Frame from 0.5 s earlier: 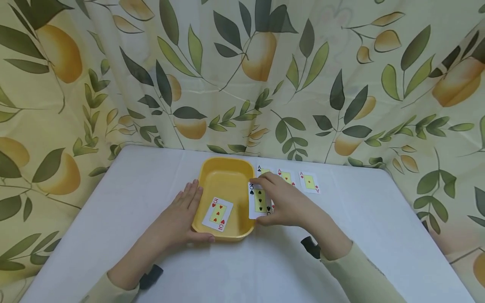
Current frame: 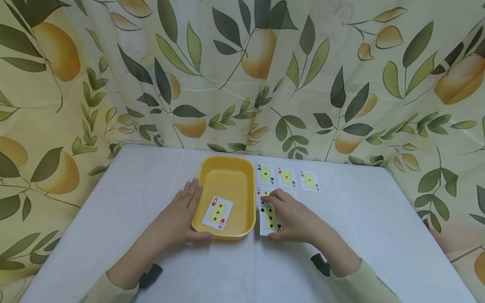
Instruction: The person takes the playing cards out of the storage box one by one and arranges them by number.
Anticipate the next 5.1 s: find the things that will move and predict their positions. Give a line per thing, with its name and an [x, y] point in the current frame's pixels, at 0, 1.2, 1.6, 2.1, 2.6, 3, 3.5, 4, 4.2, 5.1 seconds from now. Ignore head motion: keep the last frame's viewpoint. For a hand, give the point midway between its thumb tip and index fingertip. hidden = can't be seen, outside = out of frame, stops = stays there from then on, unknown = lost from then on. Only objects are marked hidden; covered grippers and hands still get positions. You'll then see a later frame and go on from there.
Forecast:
right hand: [271, 218] [270, 220] [262, 206] [237, 204] [223, 210] [219, 214] stops

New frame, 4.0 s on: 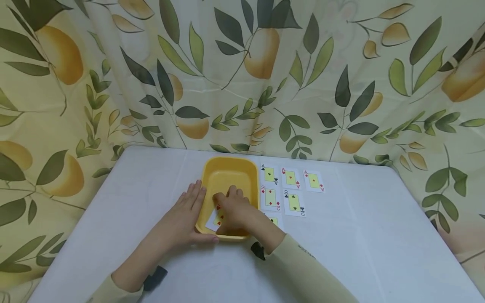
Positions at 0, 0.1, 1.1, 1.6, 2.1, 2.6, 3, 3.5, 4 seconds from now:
three of hearts playing card: [220, 218] [221, 216] [219, 218] [221, 214] [234, 204] [262, 203] [281, 210] [297, 219] [301, 229]
right hand: [223, 217] [223, 217] [220, 215] [220, 216] [236, 205] [264, 204] [281, 211] [298, 221] [301, 229]

